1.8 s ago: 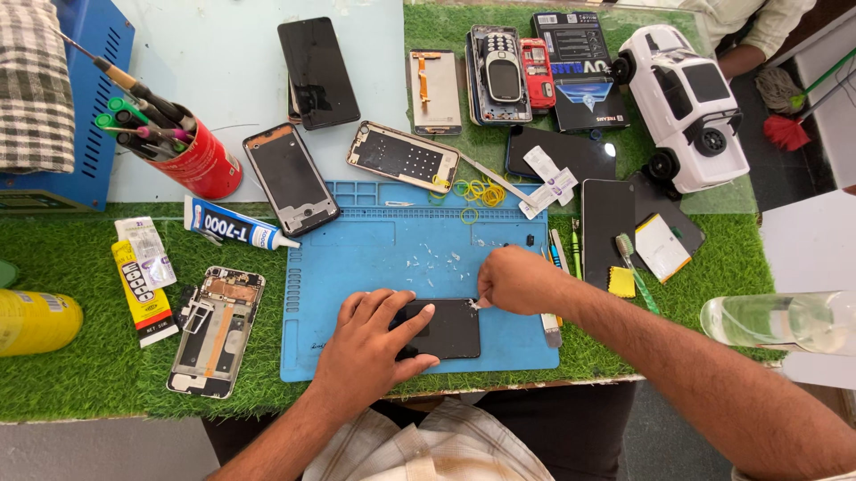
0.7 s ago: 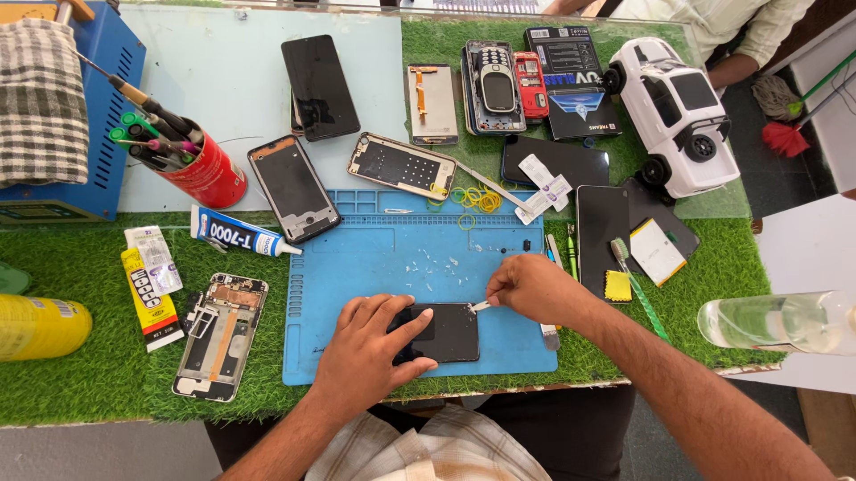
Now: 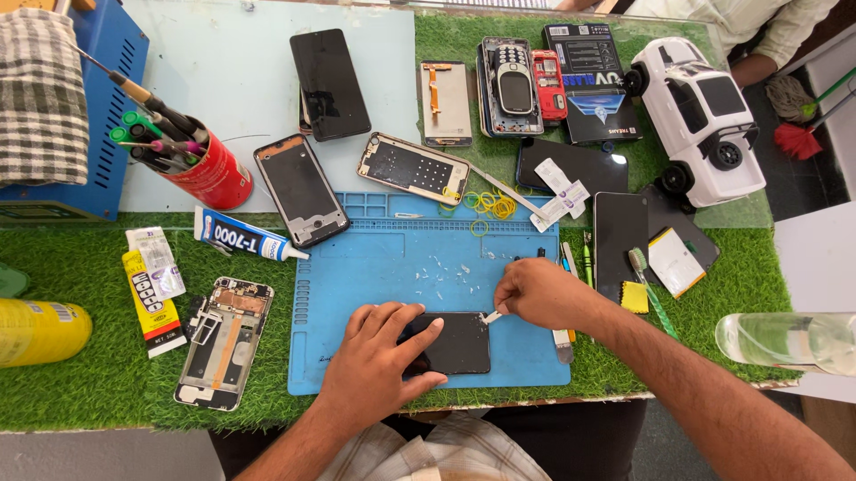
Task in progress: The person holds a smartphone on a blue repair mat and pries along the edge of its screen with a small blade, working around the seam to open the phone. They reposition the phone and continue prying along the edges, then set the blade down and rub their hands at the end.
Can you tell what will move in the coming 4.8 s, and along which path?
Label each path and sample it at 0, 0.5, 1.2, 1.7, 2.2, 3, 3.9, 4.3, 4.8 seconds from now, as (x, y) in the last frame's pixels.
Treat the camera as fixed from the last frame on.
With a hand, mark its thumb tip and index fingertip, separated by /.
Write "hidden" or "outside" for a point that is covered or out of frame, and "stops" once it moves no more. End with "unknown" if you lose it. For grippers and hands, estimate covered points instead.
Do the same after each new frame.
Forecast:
right hand: (504, 309)/(503, 309) (502, 308)/(501, 308) (506, 313)/(506, 315) (513, 314)/(509, 313) (514, 298)/(515, 296) (506, 303)/(501, 304) (500, 311)/(499, 310) (510, 303)/(502, 309) (506, 322)/(507, 322)

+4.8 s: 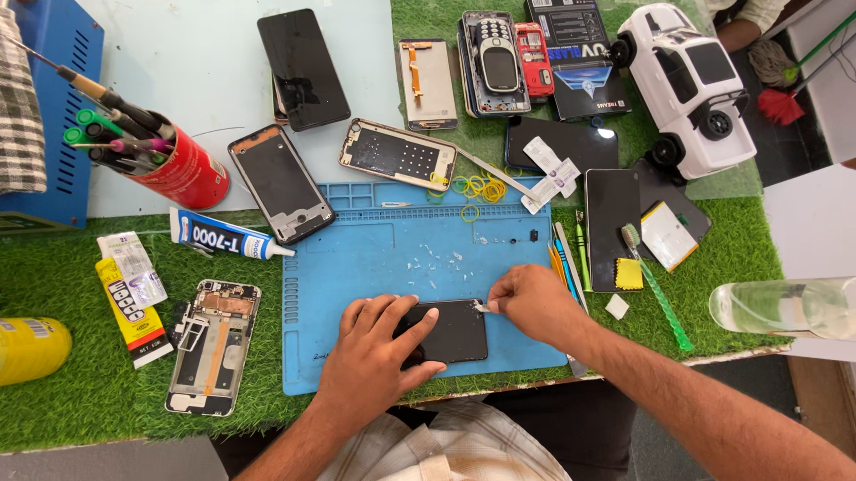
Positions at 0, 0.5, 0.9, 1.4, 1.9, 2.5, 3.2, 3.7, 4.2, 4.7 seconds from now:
right hand: (494, 306)/(496, 305) (505, 291)/(499, 300) (501, 302)/(497, 295) (507, 299)/(504, 294) (501, 301)/(514, 291) (503, 303)/(511, 296) (496, 304)/(508, 295) (496, 310)/(508, 304) (498, 318)/(506, 319) (499, 311)/(512, 302)

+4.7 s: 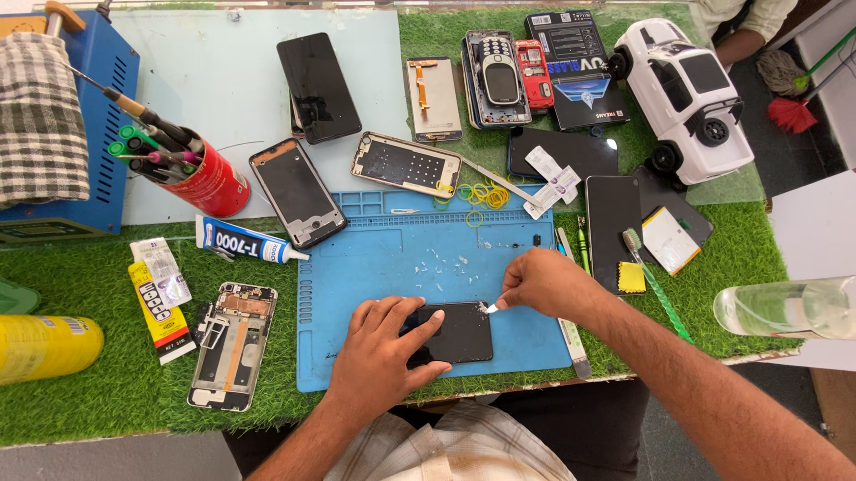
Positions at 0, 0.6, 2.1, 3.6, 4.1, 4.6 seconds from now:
right hand: (501, 307)/(514, 300) (499, 301)/(507, 294) (509, 290)/(509, 288) (504, 297)/(505, 296) (509, 307)/(512, 305) (503, 309)/(501, 304)

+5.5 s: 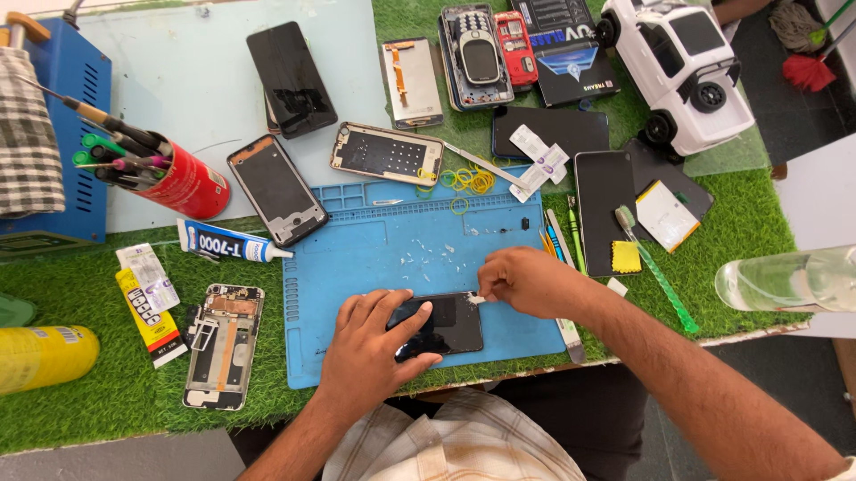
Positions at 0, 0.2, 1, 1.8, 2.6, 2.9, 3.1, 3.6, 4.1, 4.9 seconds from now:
right hand: (490, 298)/(494, 301) (493, 302)/(490, 304) (498, 303)/(495, 296) (493, 292)/(497, 290) (492, 283)/(491, 280) (490, 286)/(493, 283) (487, 280)/(487, 279) (480, 278)/(477, 278) (482, 291)/(488, 292) (493, 286)/(496, 288)

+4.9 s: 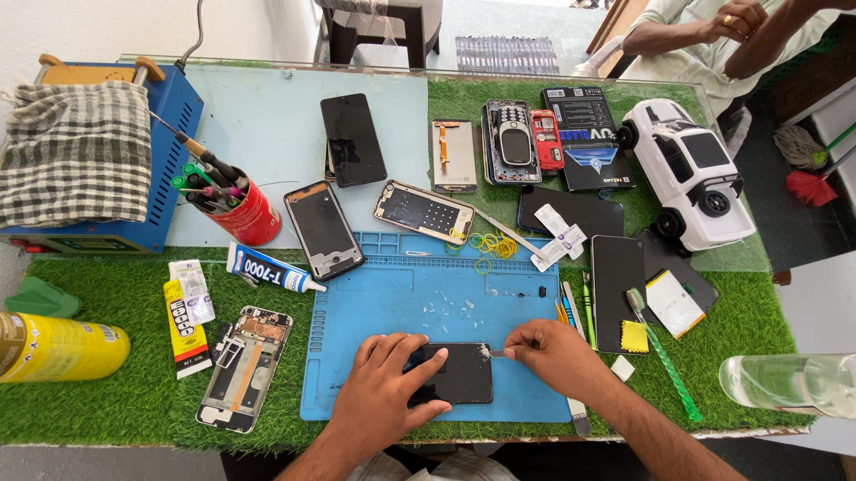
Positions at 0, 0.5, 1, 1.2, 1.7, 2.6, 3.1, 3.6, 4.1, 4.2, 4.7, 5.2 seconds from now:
right hand: (508, 355)/(510, 356) (501, 345)/(506, 343) (504, 357)/(510, 359) (505, 363)/(508, 366) (508, 363)/(509, 361) (501, 356)/(502, 353) (501, 349)/(511, 344) (496, 361)/(513, 360) (505, 371)/(504, 363) (504, 376)/(504, 368) (513, 361)/(508, 357) (505, 361)/(498, 354)

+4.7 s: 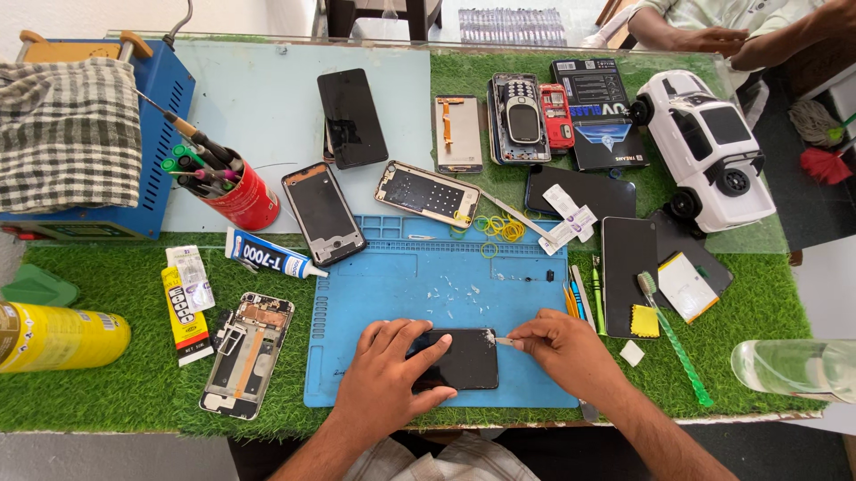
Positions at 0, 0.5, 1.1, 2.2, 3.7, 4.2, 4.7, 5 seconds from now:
right hand: (518, 344)/(512, 339) (509, 344)/(502, 336) (512, 343)/(511, 346) (506, 342)/(505, 342) (544, 338)/(523, 312) (519, 337)/(513, 324) (508, 342)/(506, 331) (515, 349)/(513, 331)

